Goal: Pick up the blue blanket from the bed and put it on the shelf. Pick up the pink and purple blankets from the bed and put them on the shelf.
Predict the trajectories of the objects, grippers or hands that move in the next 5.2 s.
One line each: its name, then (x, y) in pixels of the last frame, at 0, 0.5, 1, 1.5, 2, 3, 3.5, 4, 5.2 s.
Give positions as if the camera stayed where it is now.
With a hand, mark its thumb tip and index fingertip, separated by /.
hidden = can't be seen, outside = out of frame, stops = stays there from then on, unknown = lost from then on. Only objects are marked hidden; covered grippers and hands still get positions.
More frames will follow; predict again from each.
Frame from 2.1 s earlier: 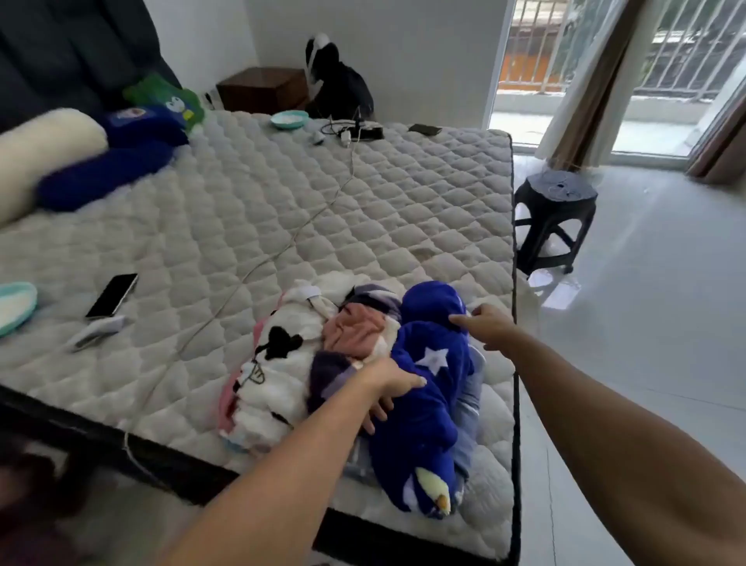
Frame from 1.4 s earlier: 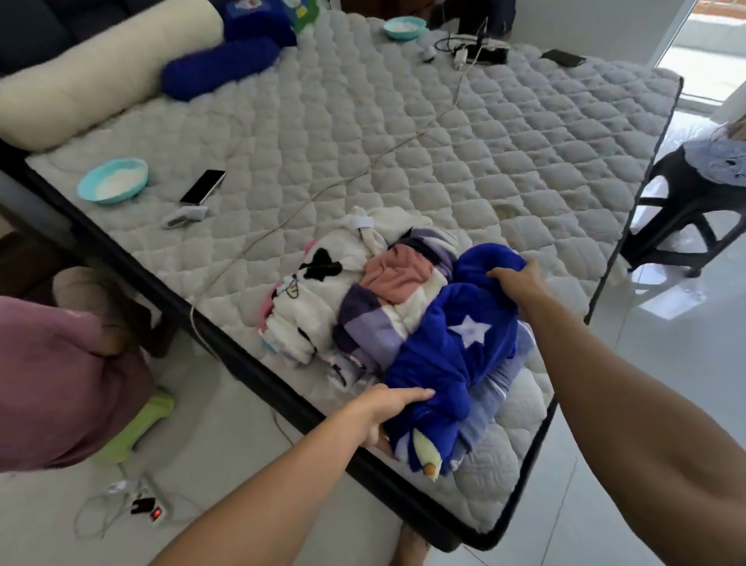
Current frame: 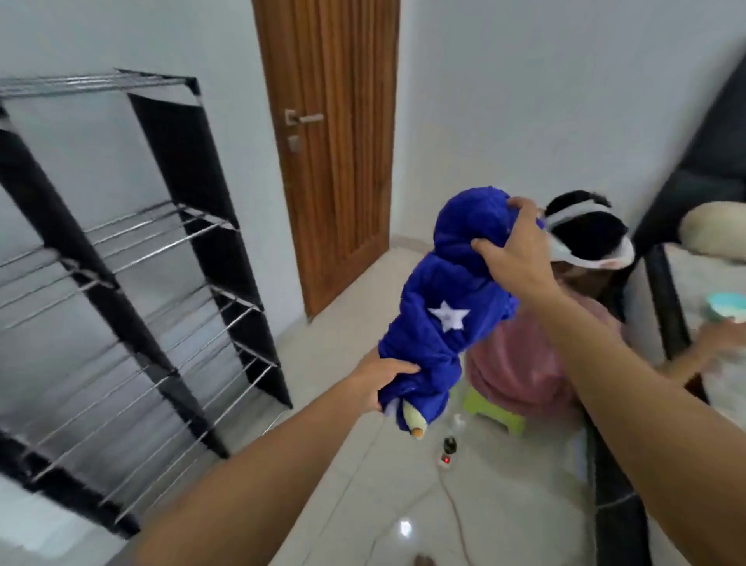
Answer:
royal blue blanket with white star: (449, 308) (267, 256) (185, 222) (199, 234) (197, 238) (224, 249) stops
left hand: (419, 373)/(416, 355) (289, 295)/(273, 289) (206, 232)/(187, 231) (186, 198)/(181, 219) (157, 190)/(156, 184) (289, 166)/(290, 162) (550, 313)/(550, 310) outside outside
right hand: (476, 241)/(506, 204) (252, 172)/(250, 140) (154, 137)/(152, 117) (157, 178)/(176, 167) (158, 173)/(179, 169) (313, 174)/(313, 178) (626, 335)/(629, 336) outside outside

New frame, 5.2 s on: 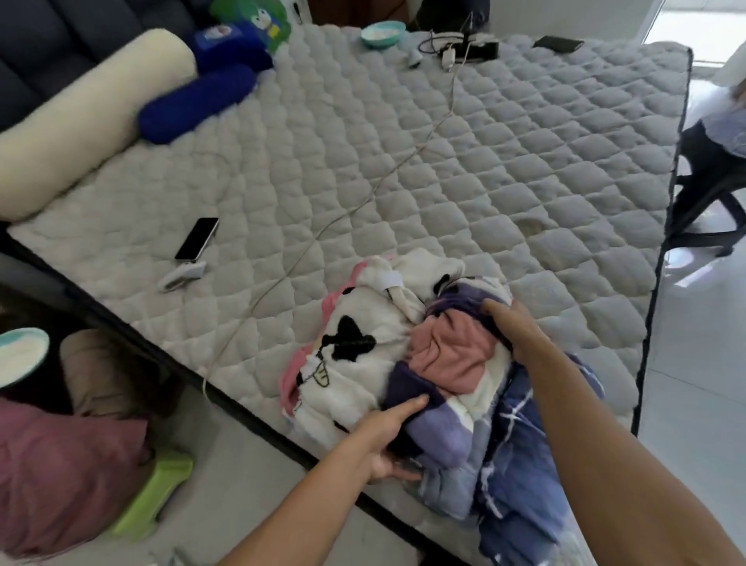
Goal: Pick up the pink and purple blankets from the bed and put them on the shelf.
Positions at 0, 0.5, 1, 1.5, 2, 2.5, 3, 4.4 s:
pink and purple patchwork blanket: (452, 368) (436, 443) outside hidden hidden hidden hidden hidden
left hand: (434, 397)/(429, 419) (410, 499)/(403, 486) outside unknown
right hand: (480, 308)/(489, 307) (479, 351)/(491, 335) outside unknown

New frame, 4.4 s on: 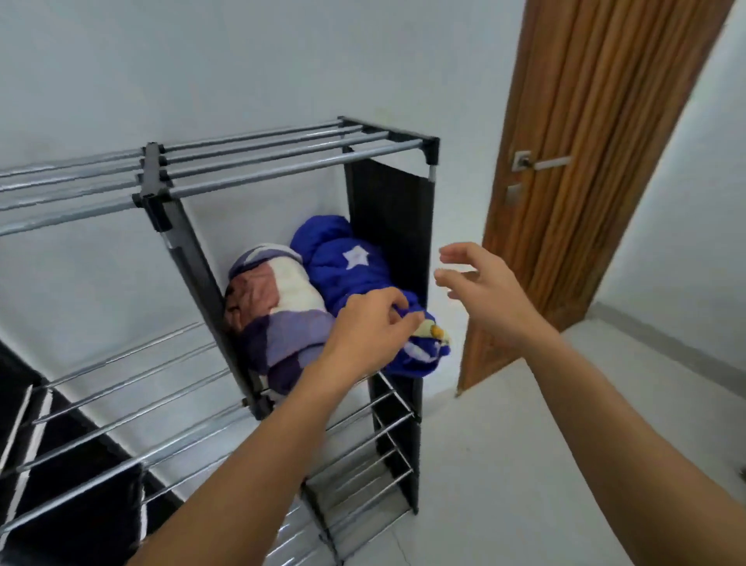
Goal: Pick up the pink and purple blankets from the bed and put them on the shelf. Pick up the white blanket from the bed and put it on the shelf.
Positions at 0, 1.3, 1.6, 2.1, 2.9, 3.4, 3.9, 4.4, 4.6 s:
white blanket with black pattern: hidden hidden hidden hidden hidden hidden outside (124, 500) (124, 430)

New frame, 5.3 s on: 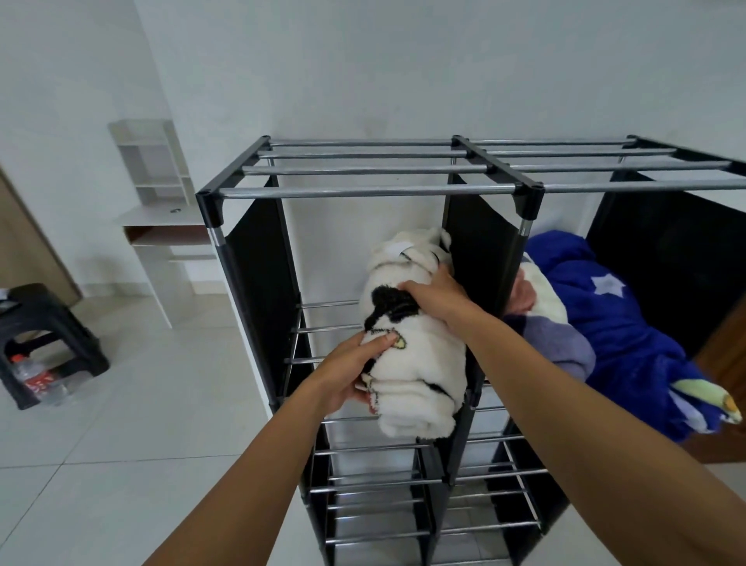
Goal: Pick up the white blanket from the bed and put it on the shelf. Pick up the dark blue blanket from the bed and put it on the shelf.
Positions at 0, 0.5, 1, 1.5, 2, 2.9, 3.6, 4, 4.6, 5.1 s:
white blanket with black pattern: (410, 333) (408, 326) (417, 323) stops
left hand: (395, 336)/(397, 335) (406, 321)/(401, 327) (412, 320)/(403, 322) (525, 390)/(517, 355) unknown
right hand: (401, 281)/(442, 259) (408, 281)/(435, 262) (427, 286)/(433, 268) (555, 438)/(553, 406) unknown

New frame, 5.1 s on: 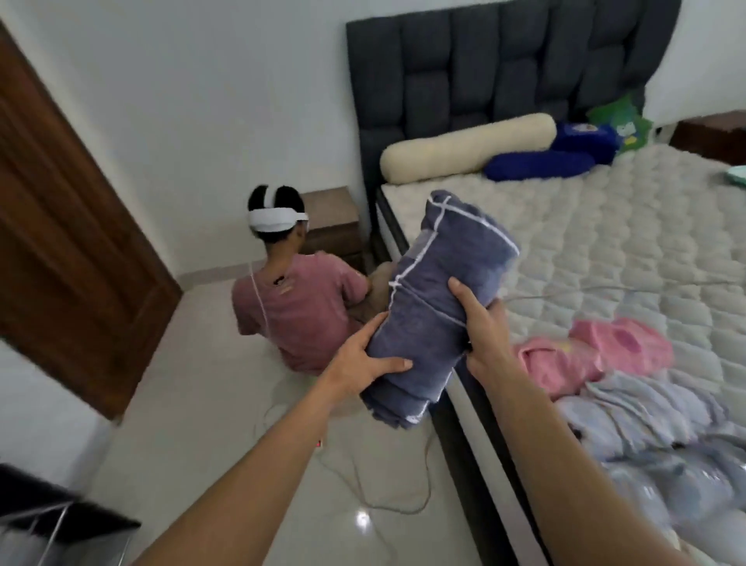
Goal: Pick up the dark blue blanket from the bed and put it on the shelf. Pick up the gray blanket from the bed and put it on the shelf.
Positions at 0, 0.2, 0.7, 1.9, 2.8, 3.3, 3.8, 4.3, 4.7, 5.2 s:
dark blue blanket with white lines: (438, 306) (257, 314) outside outside outside stops
left hand: (415, 363)/(399, 317) (239, 388)/(227, 340) outside unknown
right hand: (447, 280)/(457, 283) (242, 297)/(283, 278) outside outside outside (35, 426)/(30, 425) (548, 511)/(537, 509) outside (689, 478)/(691, 519) (695, 440)/(702, 484)

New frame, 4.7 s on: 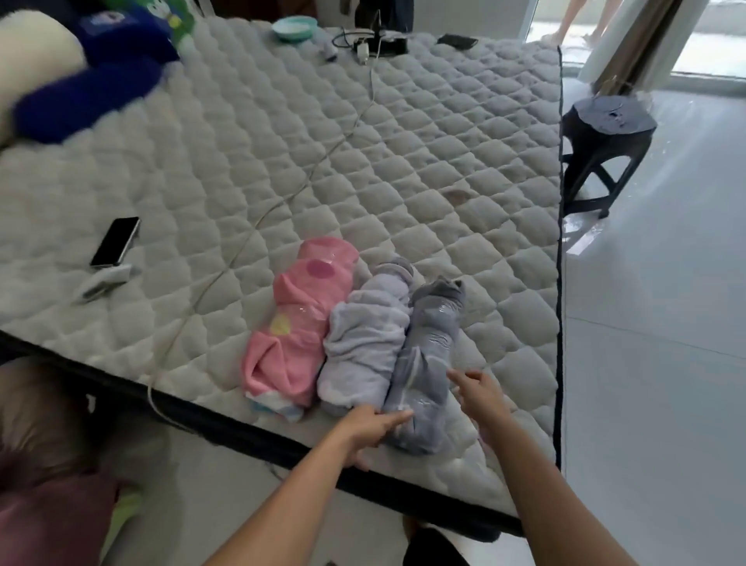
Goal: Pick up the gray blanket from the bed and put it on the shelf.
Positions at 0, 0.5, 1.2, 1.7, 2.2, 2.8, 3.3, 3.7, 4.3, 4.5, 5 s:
gray rolled blanket: (427, 364) (429, 358) (350, 407) hidden hidden hidden hidden hidden hidden hidden hidden
left hand: (413, 413)/(396, 424) (440, 404)/(402, 418) (334, 517)/(311, 509) outside unknown
right hand: (436, 369)/(452, 383) (416, 323)/(435, 335) (326, 357)/(344, 339) unknown

